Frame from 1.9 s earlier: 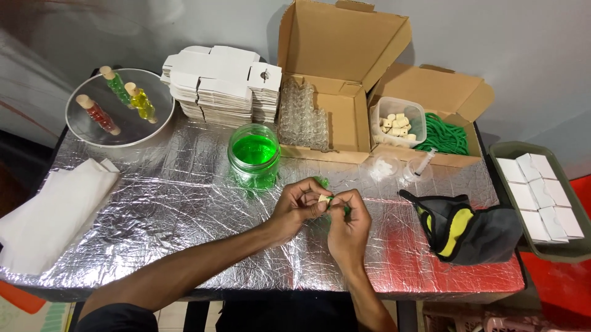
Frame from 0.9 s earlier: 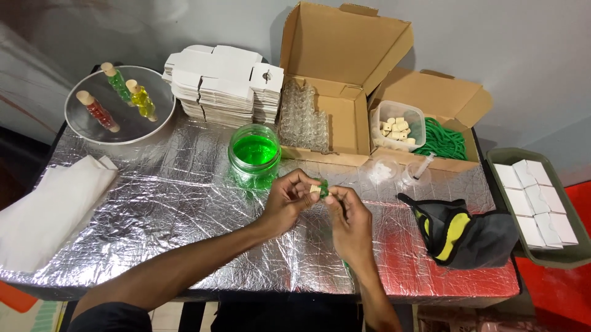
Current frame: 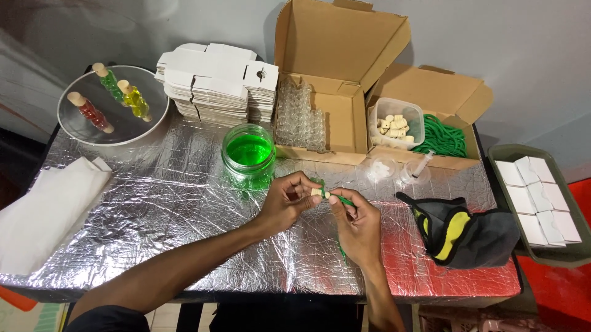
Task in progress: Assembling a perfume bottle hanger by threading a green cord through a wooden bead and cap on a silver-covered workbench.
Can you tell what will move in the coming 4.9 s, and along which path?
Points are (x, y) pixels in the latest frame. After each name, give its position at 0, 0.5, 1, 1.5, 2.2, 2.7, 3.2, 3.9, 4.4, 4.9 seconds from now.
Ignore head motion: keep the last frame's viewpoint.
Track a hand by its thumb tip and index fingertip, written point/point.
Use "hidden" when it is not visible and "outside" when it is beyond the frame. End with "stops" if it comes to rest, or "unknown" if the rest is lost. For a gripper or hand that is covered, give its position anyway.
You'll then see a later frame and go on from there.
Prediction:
wooden cap with green cord: (319, 193) (318, 194) (330, 154) (333, 169) (323, 178) (325, 174) (336, 165) (345, 159) (344, 159) (337, 164)
left hand: (321, 198)/(319, 187) (323, 203)/(319, 188) (318, 199)/(310, 163) (315, 194)/(319, 164) (320, 194)/(320, 158) (320, 183)/(315, 157) (317, 182)/(324, 162) (323, 183)/(326, 157) (319, 183)/(323, 163) (316, 181)/(320, 168)
right hand: (332, 201)/(327, 196) (327, 198)/(322, 184) (331, 161)/(322, 148) (335, 175)/(323, 168) (337, 186)/(314, 176) (332, 179)/(316, 171) (339, 170)/(326, 160) (344, 163)/(333, 151) (344, 161)/(333, 151) (337, 169)/(330, 159)

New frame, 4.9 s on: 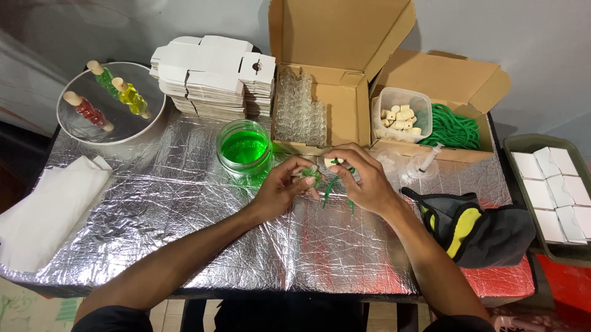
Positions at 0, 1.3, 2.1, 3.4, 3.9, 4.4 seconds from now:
wooden cap with green cord: (331, 162) (334, 155) (343, 116) (338, 123) stops
yellow and gray cloth: (472, 231) (472, 231) (472, 231) (481, 235) (463, 242) (470, 276)
right hand: (334, 166)/(326, 156) (334, 160)/(329, 146) (340, 121)/(343, 111) (429, 216)/(429, 209) (532, 212)/(526, 217) (540, 235)/(509, 224)

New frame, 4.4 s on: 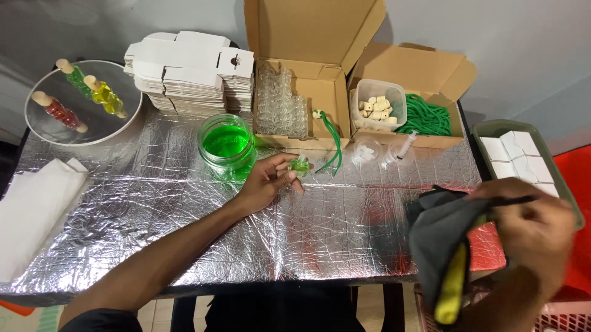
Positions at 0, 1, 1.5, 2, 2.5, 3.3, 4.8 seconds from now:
small glass bottle of green perfume: (299, 166) (297, 179) (303, 189) (311, 178) (308, 185) (306, 188) (299, 170)
yellow and gray cloth: (447, 247) (344, 223) (352, 223) (355, 222) (354, 221) (350, 220) (356, 220)
left hand: (298, 174)/(304, 161) (293, 173)/(301, 153) (305, 190)/(312, 169) (298, 170)/(309, 190) (301, 195)/(303, 183) (304, 196)/(310, 188) (302, 185)/(311, 153)
right hand: (505, 205)/(478, 197) (317, 179)/(307, 171) (317, 185)/(317, 187) (327, 176)/(330, 180) (323, 181)/(327, 184) (318, 184)/(320, 183) (348, 162)/(321, 169)

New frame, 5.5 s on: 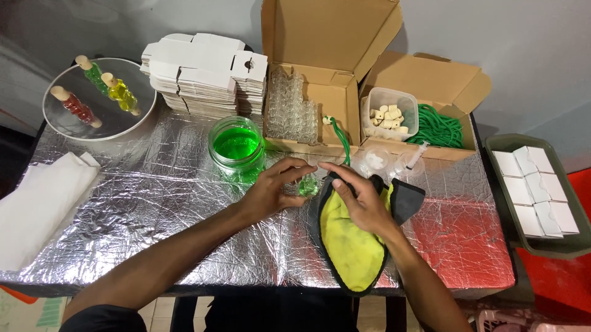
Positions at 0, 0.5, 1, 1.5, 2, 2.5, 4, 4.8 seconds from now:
left hand: (308, 200)/(315, 171) (311, 205)/(314, 176) (305, 211)/(311, 176) (302, 214)/(310, 178) (302, 210)/(306, 179) (303, 212)/(308, 183) (309, 208)/(317, 174) (307, 208)/(315, 174)
right hand: (336, 181)/(321, 164) (317, 189)/(318, 182) (302, 198)/(301, 193) (304, 198)/(310, 195) (313, 194)/(320, 192) (309, 198)/(315, 191) (312, 201)/(316, 192) (308, 196)/(313, 189)

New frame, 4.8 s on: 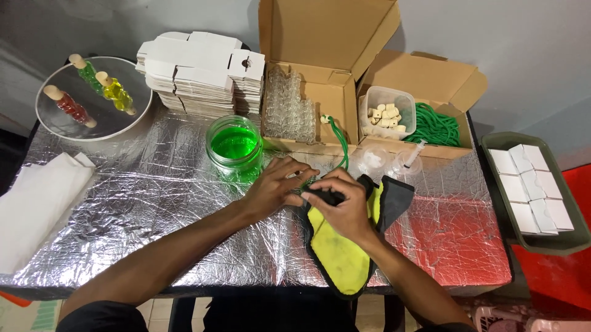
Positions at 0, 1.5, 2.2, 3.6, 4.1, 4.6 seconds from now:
small glass bottle of green perfume: (308, 184) (311, 186) (305, 195) (303, 196) (302, 186) (305, 189)
left hand: (305, 208)/(313, 174) (312, 202)/(314, 170) (310, 208)/(310, 186) (310, 205)/(310, 184) (308, 195)/(300, 171) (310, 199)/(302, 174)
right hand: (306, 196)/(311, 189) (328, 180)/(325, 164) (312, 196)/(312, 194) (314, 195)/(307, 189) (318, 194)/(310, 190) (315, 198)/(314, 195)

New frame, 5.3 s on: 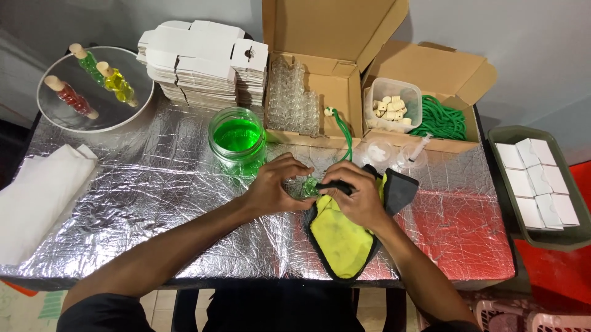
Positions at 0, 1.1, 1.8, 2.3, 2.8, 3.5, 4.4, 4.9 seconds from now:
right hand: (321, 186)/(323, 185) (334, 185)/(326, 185) (345, 178)/(351, 178) (362, 175)/(351, 157) (364, 183)/(349, 174) (344, 187)/(344, 177) (321, 200)/(315, 194) (328, 182)/(324, 179)

